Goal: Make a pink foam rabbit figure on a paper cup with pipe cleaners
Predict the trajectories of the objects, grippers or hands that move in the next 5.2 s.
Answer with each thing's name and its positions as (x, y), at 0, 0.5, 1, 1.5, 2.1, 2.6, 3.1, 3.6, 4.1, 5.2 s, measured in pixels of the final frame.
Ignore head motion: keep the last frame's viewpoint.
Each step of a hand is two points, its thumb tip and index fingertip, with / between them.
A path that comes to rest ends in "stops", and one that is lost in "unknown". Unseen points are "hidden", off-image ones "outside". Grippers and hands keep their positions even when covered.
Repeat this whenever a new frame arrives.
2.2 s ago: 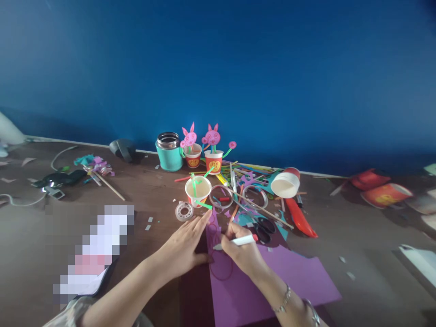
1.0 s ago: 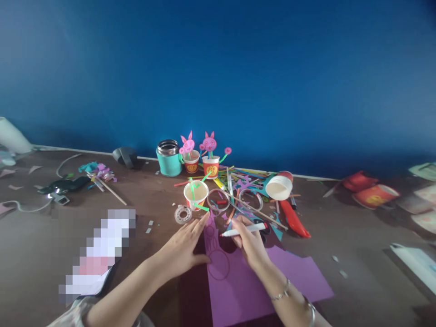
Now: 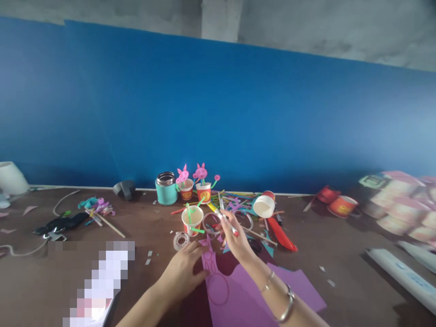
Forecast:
white marker with red end: (228, 223) (229, 257) (227, 261) (227, 258) (228, 260) (227, 258) (226, 259) (227, 260) (232, 257) (232, 256)
left hand: (206, 271)/(212, 250) (213, 295)/(213, 246) stops
right hand: (222, 220)/(216, 217) (216, 253)/(225, 260) (214, 260)/(225, 265) (214, 255)/(223, 262) (217, 258)/(225, 263) (216, 256)/(223, 262) (215, 257)/(223, 263) (216, 257)/(225, 263) (221, 255)/(229, 261) (221, 253)/(228, 260)

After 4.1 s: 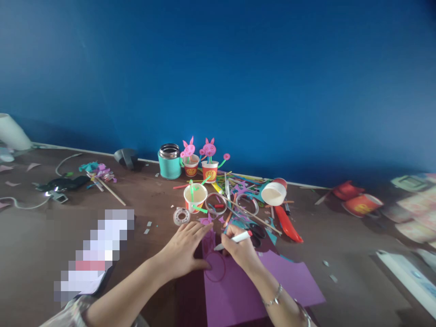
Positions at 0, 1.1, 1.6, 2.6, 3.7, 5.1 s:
white marker with red end: (233, 240) (233, 239) (233, 240) (232, 240) (233, 239) (224, 227)
left hand: (210, 270)/(215, 226) (210, 270)/(215, 225) (211, 269)/(215, 225) (210, 269)/(215, 225) (210, 270)/(214, 225) (206, 226)/(208, 226)
right hand: (221, 235)/(229, 243) (222, 234)/(229, 242) (223, 236)/(230, 242) (222, 235)/(230, 242) (222, 234)/(229, 241) (216, 224)/(208, 213)

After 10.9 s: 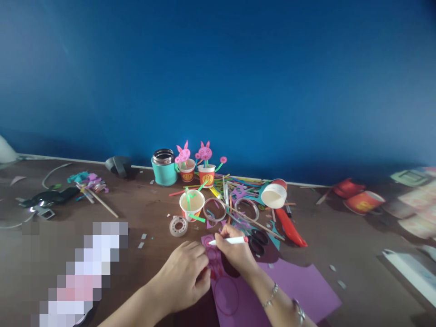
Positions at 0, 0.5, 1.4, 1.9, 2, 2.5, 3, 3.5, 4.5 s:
white marker with red end: (228, 241) (228, 240) (236, 243) (236, 250) stops
left hand: (206, 270)/(206, 276) (206, 270)/(205, 277) (206, 266)/(211, 268) stops
right hand: (217, 234)/(224, 243) (216, 234)/(224, 243) (223, 239)/(229, 246) (222, 243)/(231, 253) stops

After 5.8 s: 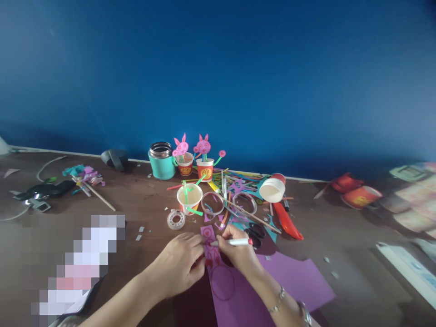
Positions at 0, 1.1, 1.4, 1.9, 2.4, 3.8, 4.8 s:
white marker with red end: (232, 242) (254, 256) (244, 264) (240, 267) (238, 267) (242, 269) (249, 263)
left hand: (203, 258)/(210, 259) (206, 272)/(204, 280) (204, 272)/(202, 279) stops
right hand: (217, 237)/(226, 245) (239, 246)/(245, 258) (227, 256)/(237, 263) (222, 259)/(234, 270) (221, 259)/(234, 269) (227, 261)/(238, 270) (232, 253)/(242, 264)

